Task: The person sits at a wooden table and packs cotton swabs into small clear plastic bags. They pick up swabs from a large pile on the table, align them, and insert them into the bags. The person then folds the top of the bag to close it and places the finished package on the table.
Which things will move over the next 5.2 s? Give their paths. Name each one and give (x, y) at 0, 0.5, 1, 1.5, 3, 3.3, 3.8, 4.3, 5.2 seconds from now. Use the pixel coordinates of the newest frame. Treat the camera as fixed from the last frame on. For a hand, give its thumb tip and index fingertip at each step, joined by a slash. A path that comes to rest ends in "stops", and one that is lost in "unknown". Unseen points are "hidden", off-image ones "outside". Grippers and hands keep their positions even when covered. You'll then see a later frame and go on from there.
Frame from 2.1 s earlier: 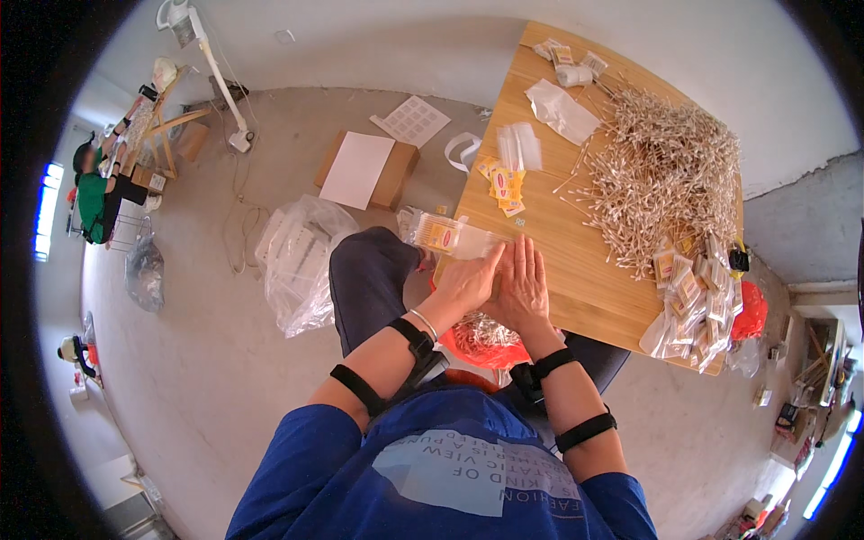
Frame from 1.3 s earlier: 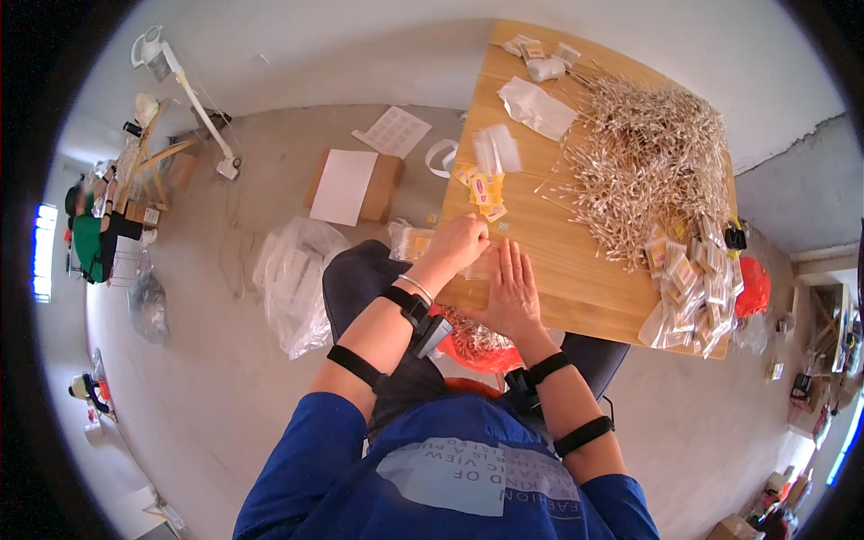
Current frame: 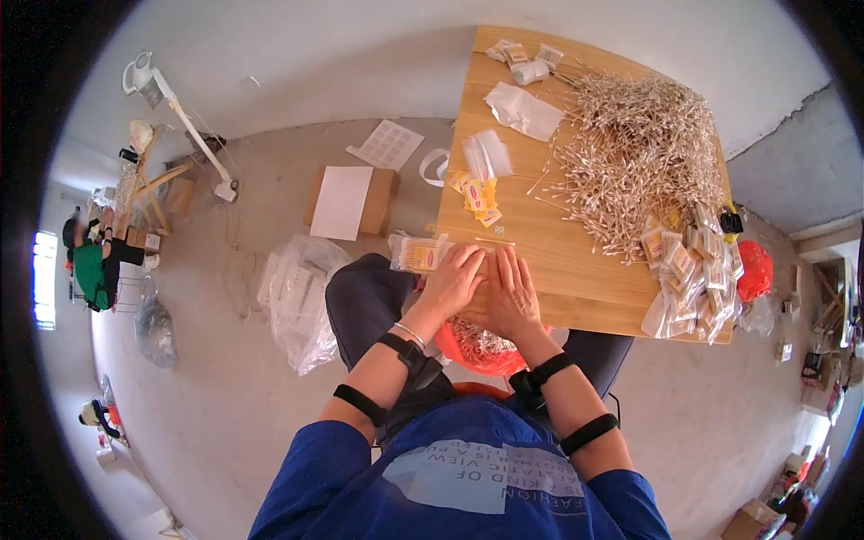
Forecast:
left hand: (479, 279)/(482, 250) (472, 258)/(473, 234) (462, 256)/(473, 237) (464, 259)/(474, 238) (470, 275)/(481, 249) (470, 277)/(477, 255) (469, 277)/(477, 255) (469, 276)/(478, 255) (467, 258)/(473, 235)
right hand: (466, 314)/(495, 253) (461, 311)/(495, 257) (454, 309)/(491, 260) (450, 303)/(491, 257) (469, 290)/(488, 255) stops

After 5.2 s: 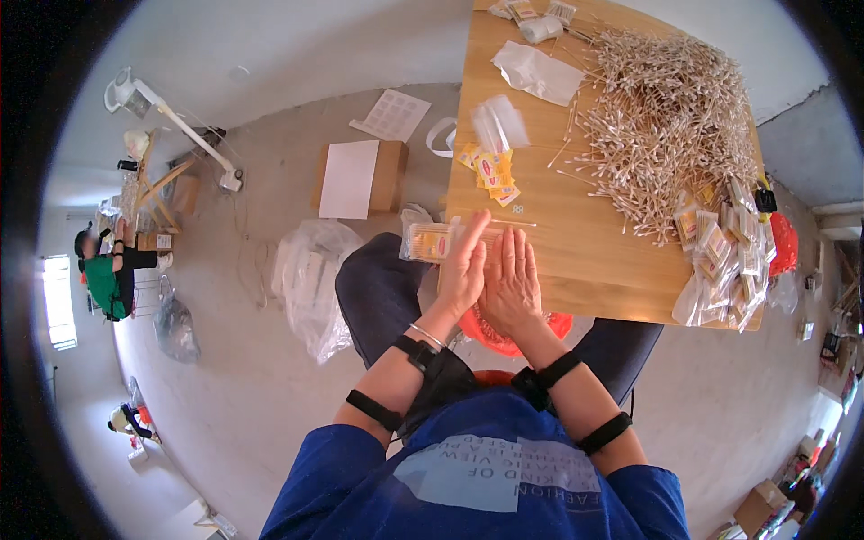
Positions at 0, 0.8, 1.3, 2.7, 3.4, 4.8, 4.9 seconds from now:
white paper strip: hidden (477, 248) (498, 250) (479, 244) stops
bunch of cotton swabs: (489, 250) (472, 247) (444, 246) (429, 243) stops
bunch of cotton swabs: hidden hidden hidden hidden (637, 212) (565, 236) (563, 236)
left hand: (483, 242)/(489, 216) (418, 222)/(419, 204) (416, 222)/(423, 204) (500, 265)/(509, 241) (517, 297)/(521, 282) (517, 278)/(519, 246) (518, 279)/(522, 245)
right hand: (482, 276)/(502, 237) (461, 283)/(491, 236) (444, 280)/(470, 232) (522, 262)/(521, 248) (608, 221)/(627, 201) (547, 287)/(537, 266) (550, 289)/(541, 267)

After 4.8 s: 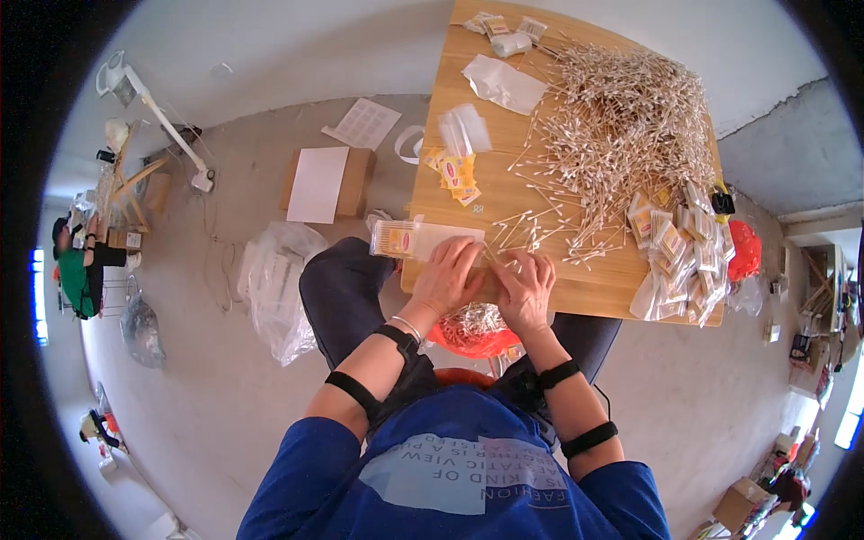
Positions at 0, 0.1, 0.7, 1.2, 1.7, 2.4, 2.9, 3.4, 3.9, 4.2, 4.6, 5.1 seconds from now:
bunch of cotton swabs: (524, 236) (521, 236) (518, 234) (504, 241) (515, 242) (493, 245) (492, 244) (499, 245) (492, 246) (508, 244) stops
left hand: (477, 276)/(479, 244) (478, 276)/(482, 244) (482, 276)/(486, 256) (483, 276)/(481, 245) (483, 275)/(478, 241) (484, 275)/(479, 248) (484, 274)/(479, 247) (483, 274)/(479, 249) (482, 274)/(478, 249) (479, 271)/(476, 242) (451, 256)/(458, 225) (454, 255)/(464, 231)
right hand: (507, 284)/(497, 264) (509, 286)/(500, 265) (530, 242)/(529, 226) (509, 231)/(512, 224) (525, 268)/(527, 264) (496, 230)/(501, 226) (498, 231)/(494, 222) (514, 246)/(515, 241) (491, 229)/(492, 223) (519, 248)/(520, 243) (500, 325)/(502, 321) (513, 290)/(515, 281)

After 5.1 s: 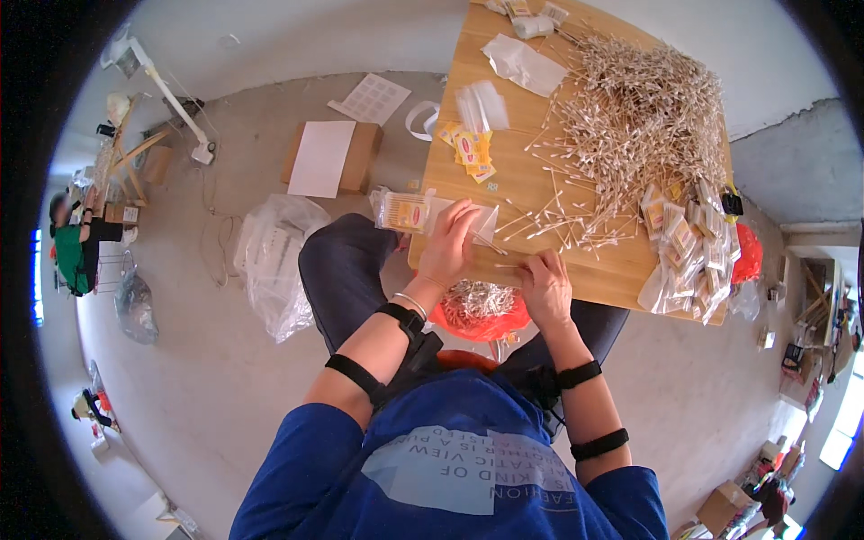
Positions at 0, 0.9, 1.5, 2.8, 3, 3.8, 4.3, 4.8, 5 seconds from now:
bunch of cotton swabs: (527, 224) (527, 224) (527, 224) (499, 224) stops
left hand: (464, 232)/(476, 209) (456, 229)/(467, 201) (480, 232)/(477, 211) (487, 237)/(486, 223) (487, 238)/(488, 221) (487, 238)/(487, 227) (489, 240)/(484, 218) stops
right hand: (522, 272)/(525, 264) (503, 270)/(508, 260) (515, 266)/(510, 253) (513, 230)/(509, 216) (536, 245)/(538, 227) (546, 216)/(550, 210) (541, 233)/(541, 215) (540, 223)/(541, 201) (533, 215)/(534, 198)

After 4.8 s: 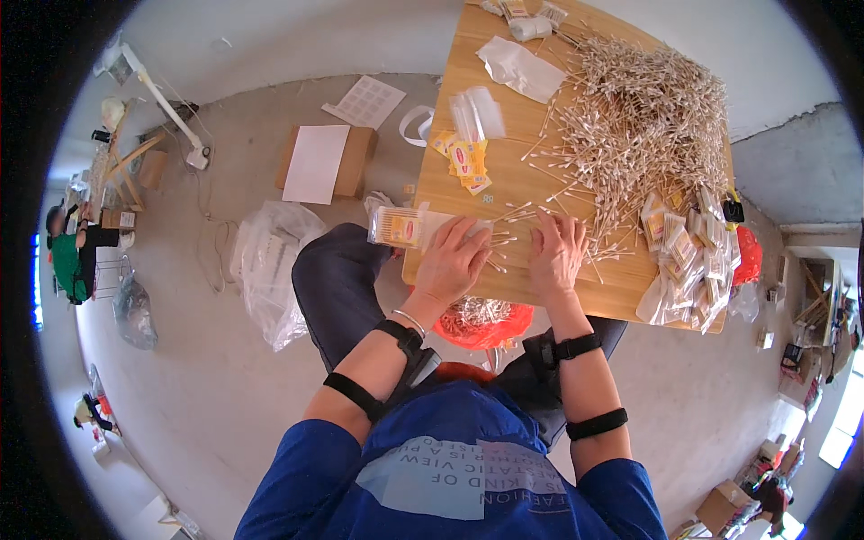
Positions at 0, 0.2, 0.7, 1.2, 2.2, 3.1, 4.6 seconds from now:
left hand: (485, 253)/(485, 233) (485, 254)/(484, 230) (486, 251)/(472, 222) (474, 247)/(469, 215) (480, 249)/(471, 213) (462, 241)/(466, 209) (458, 247)/(451, 210)
right hand: (537, 235)/(538, 212) (530, 226)/(531, 209) (512, 230)/(507, 219) (496, 235)/(501, 229) (513, 225)/(508, 214) (475, 272)/(488, 228) (525, 259)/(543, 219)

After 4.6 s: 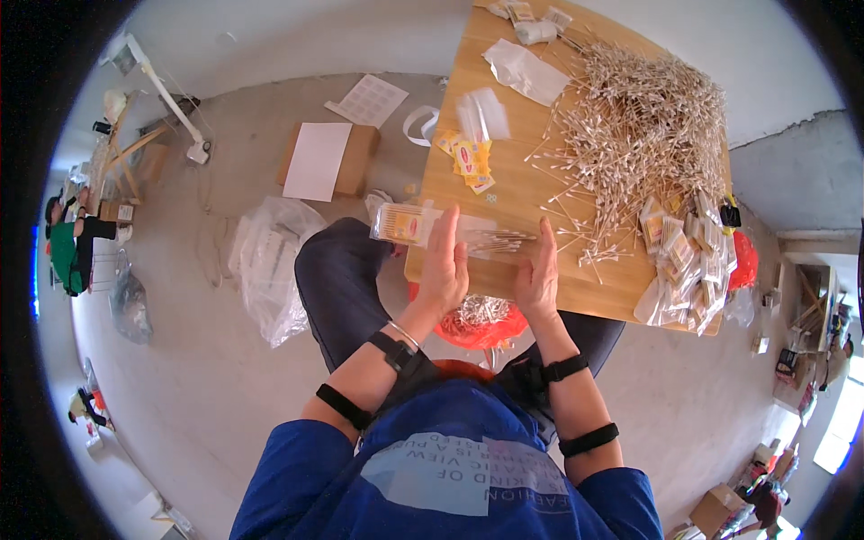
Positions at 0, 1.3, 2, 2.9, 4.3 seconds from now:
bunch of cotton swabs: (494, 242) (476, 238) (474, 239) (486, 238) (473, 240)
left hand: (459, 245)/(454, 208) (460, 225)/(461, 199) (457, 226)/(460, 200) (458, 227)/(460, 200) (445, 223)/(453, 198)
right hand: (525, 258)/(544, 220) (468, 261)/(498, 217) (470, 271)/(485, 226) (482, 266)/(510, 216) (464, 278)/(498, 230)

